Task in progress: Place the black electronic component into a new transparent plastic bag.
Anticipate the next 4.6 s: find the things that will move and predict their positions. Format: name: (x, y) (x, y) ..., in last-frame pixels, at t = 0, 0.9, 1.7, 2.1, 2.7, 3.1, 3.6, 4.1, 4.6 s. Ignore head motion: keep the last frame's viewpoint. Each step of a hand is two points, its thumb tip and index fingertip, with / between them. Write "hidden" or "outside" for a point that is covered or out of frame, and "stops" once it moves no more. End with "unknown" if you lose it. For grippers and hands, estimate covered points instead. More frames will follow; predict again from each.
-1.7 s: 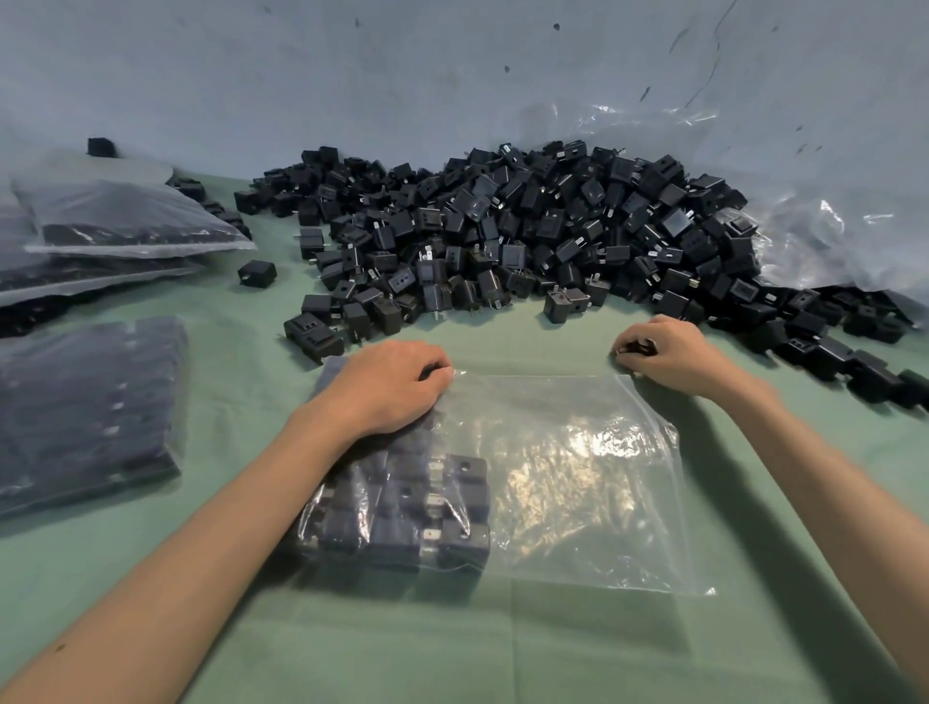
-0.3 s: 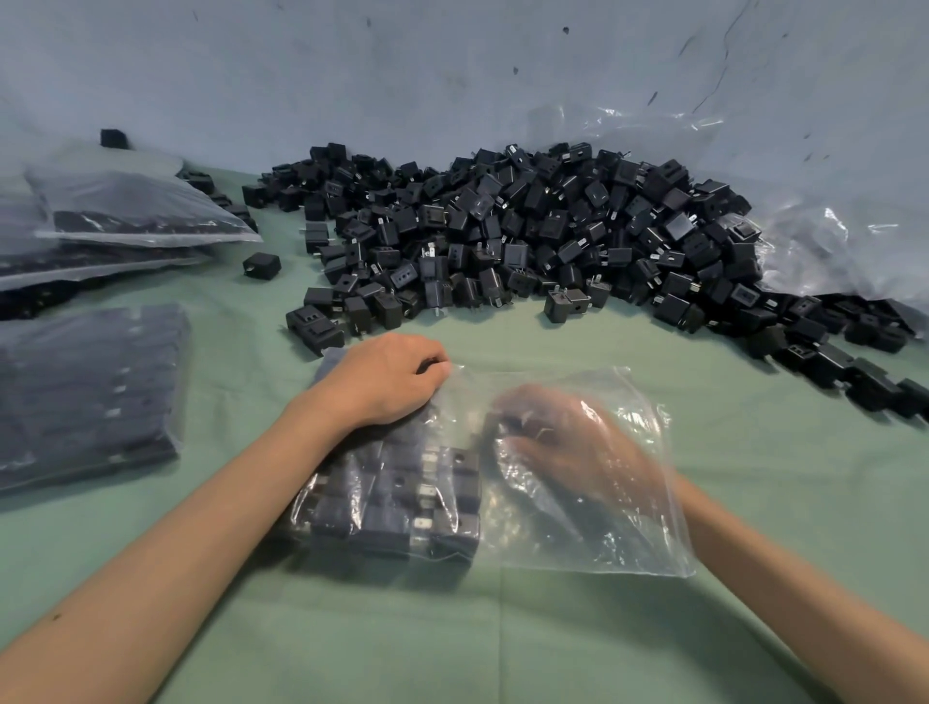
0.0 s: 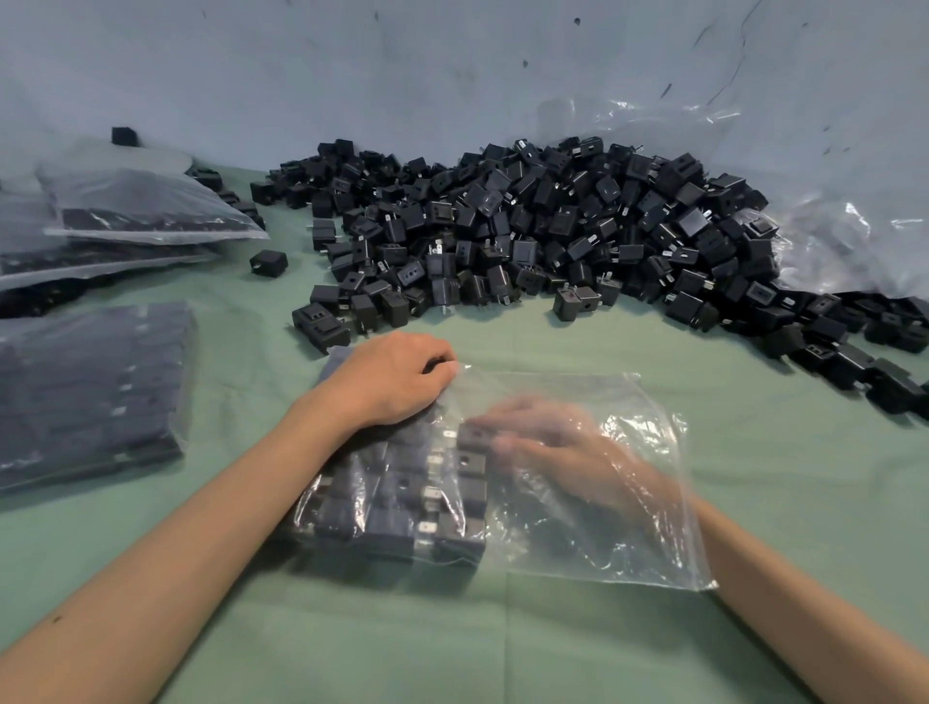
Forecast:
black plug adapter: (570, 303) (570, 303) (674, 391) (640, 466) (541, 429) (486, 409) (468, 410) stops
left hand: (455, 357)/(454, 366) (457, 355)/(453, 366) (457, 355)/(455, 367) (455, 354)/(454, 364) (455, 354)/(454, 366) (455, 355)/(454, 365) (455, 354)/(454, 360) (455, 354)/(454, 363) (450, 342)/(434, 379)
right hand: (483, 438)/(456, 428) (637, 326)/(621, 332) (661, 406)/(635, 377) (646, 482)/(629, 474) (510, 417)/(480, 369) (481, 414)/(459, 397) (493, 416)/(487, 405) (487, 426)/(467, 421) (498, 420)/(467, 394)

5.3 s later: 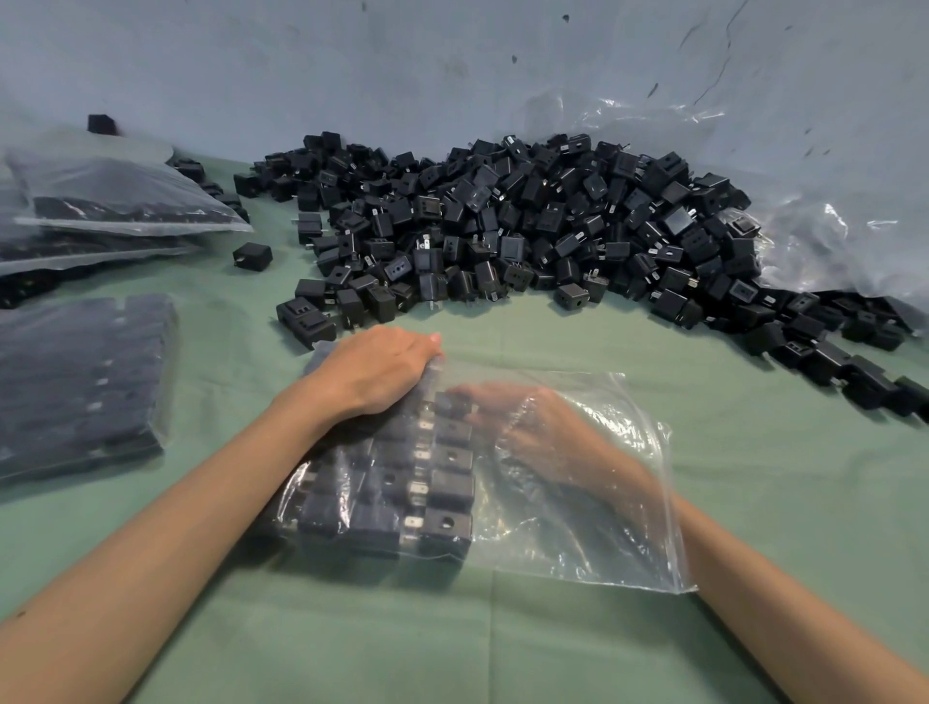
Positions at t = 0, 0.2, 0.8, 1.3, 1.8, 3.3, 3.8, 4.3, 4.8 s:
black plug adapter: hidden hidden hidden (584, 303) (650, 361) (519, 398) (490, 390) (464, 384) (454, 381)
left hand: (433, 328)/(424, 370) (438, 348)/(441, 361) stops
right hand: (473, 415)/(444, 385) (500, 429)/(475, 368) (584, 306)/(565, 286) (576, 316)/(573, 284) (620, 371)/(634, 354) (494, 398)/(488, 399) unknown

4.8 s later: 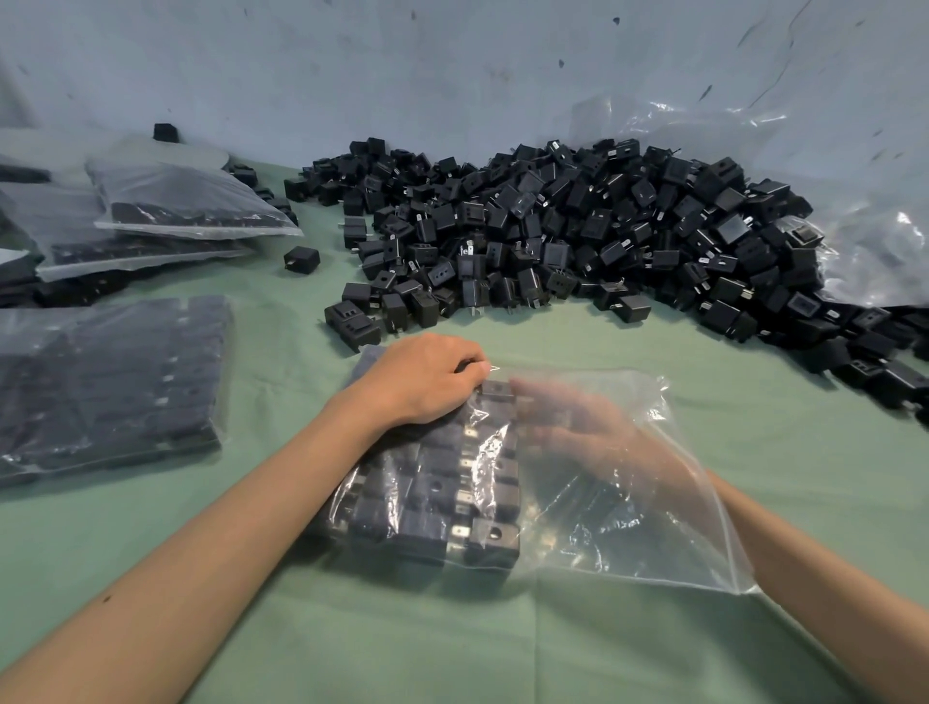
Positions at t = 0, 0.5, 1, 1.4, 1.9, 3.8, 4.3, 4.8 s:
black plug adapter: (631, 308) (631, 308) (631, 308) (631, 310) (683, 350) (520, 383) (523, 379) hidden
left hand: (487, 354)/(484, 370) (509, 366)/(476, 377) (507, 365)/(480, 372) (508, 368)/(479, 374) (509, 369)/(480, 374) (513, 376)/(494, 370) (509, 379)/(499, 375) (497, 376)/(502, 378)
right hand: (520, 428)/(495, 383) (533, 410)/(504, 379) (668, 404)/(619, 395) (652, 333)/(618, 306) (667, 358)/(673, 345) (544, 401)/(528, 366) (541, 391)/(527, 355) unknown

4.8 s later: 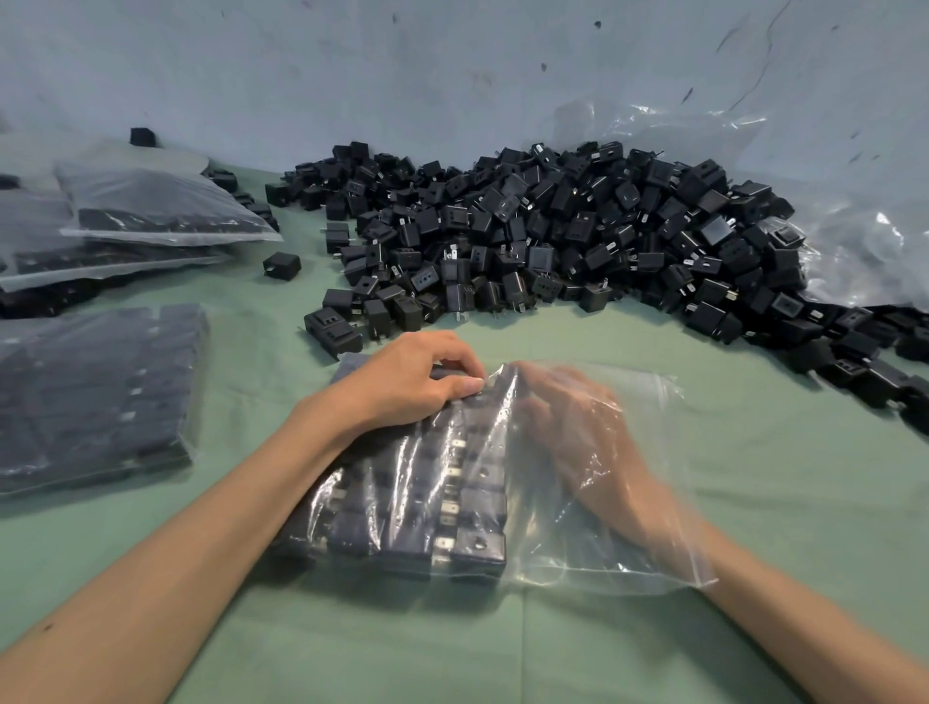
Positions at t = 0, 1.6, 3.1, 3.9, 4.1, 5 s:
left hand: (482, 383)/(487, 385) (498, 372)/(512, 369) (507, 359)/(474, 387) (511, 362)/(517, 376) (511, 362)/(517, 376) (501, 359)/(524, 359)

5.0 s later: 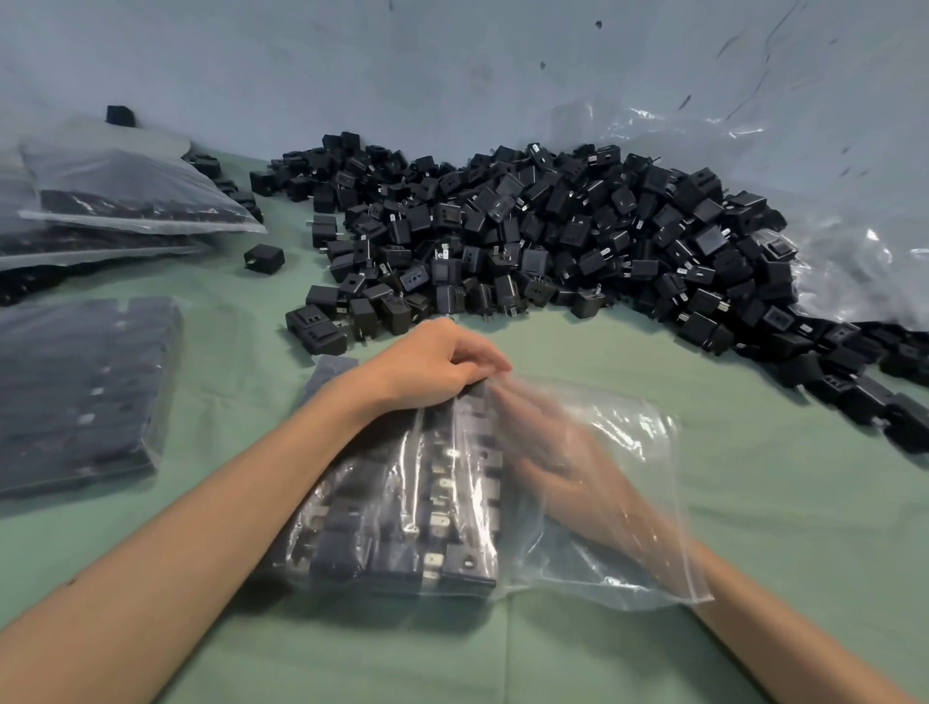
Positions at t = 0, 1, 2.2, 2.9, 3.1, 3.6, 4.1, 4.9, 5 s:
clear zip bag of adapters: (488, 485) (484, 491) (477, 499) (475, 463) (477, 459) (470, 456) (472, 462) (468, 443) (467, 446)
black plug adapter: (586, 303) (586, 303) (586, 303) (586, 303) (586, 303) (586, 303) (574, 293) (634, 440) (610, 482)
left hand: (491, 366)/(515, 367) (510, 369)/(507, 389) (482, 384)/(481, 356) (491, 370)/(483, 358) (488, 369)/(478, 354) (487, 359)/(481, 355) (488, 366)/(481, 356) (488, 364)/(477, 366) (490, 363)/(479, 364)
right hand: (509, 439)/(488, 381) (495, 418)/(463, 395) unknown

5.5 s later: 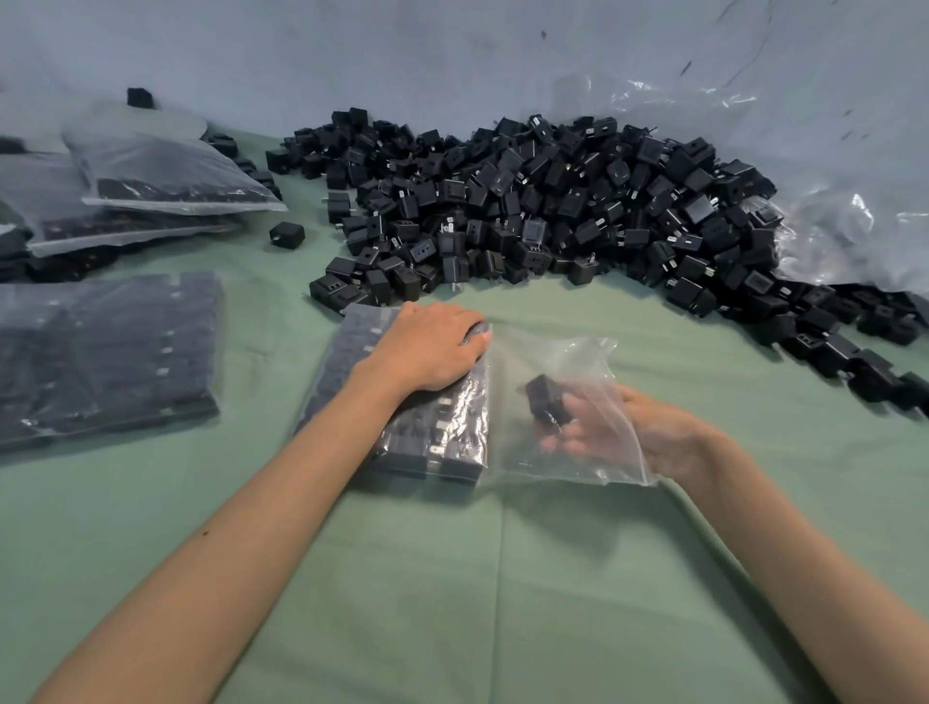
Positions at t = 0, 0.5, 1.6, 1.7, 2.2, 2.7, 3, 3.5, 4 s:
black plug adapter: (547, 399) (516, 449) (496, 464) stops
black plug adapter: (582, 270) (582, 270) (582, 270) (582, 270) (582, 270) (582, 270) (582, 270) (590, 273) (657, 377)
left hand: (488, 325)/(480, 327) (489, 326)/(483, 319) (536, 443)/(497, 392) (534, 448)/(495, 391) (537, 436)/(494, 391) (539, 437)/(494, 389) (543, 417)/(494, 386) (538, 364)/(488, 377) (529, 357)/(485, 377)
right hand: (556, 402)/(529, 400) (516, 445)/(499, 417) (547, 413)/(523, 428) (582, 383)/(542, 404) (613, 372)/(613, 376) (559, 460)/(523, 458) (627, 298)/(618, 294) (585, 289)/(592, 278) (637, 402)/(624, 370)

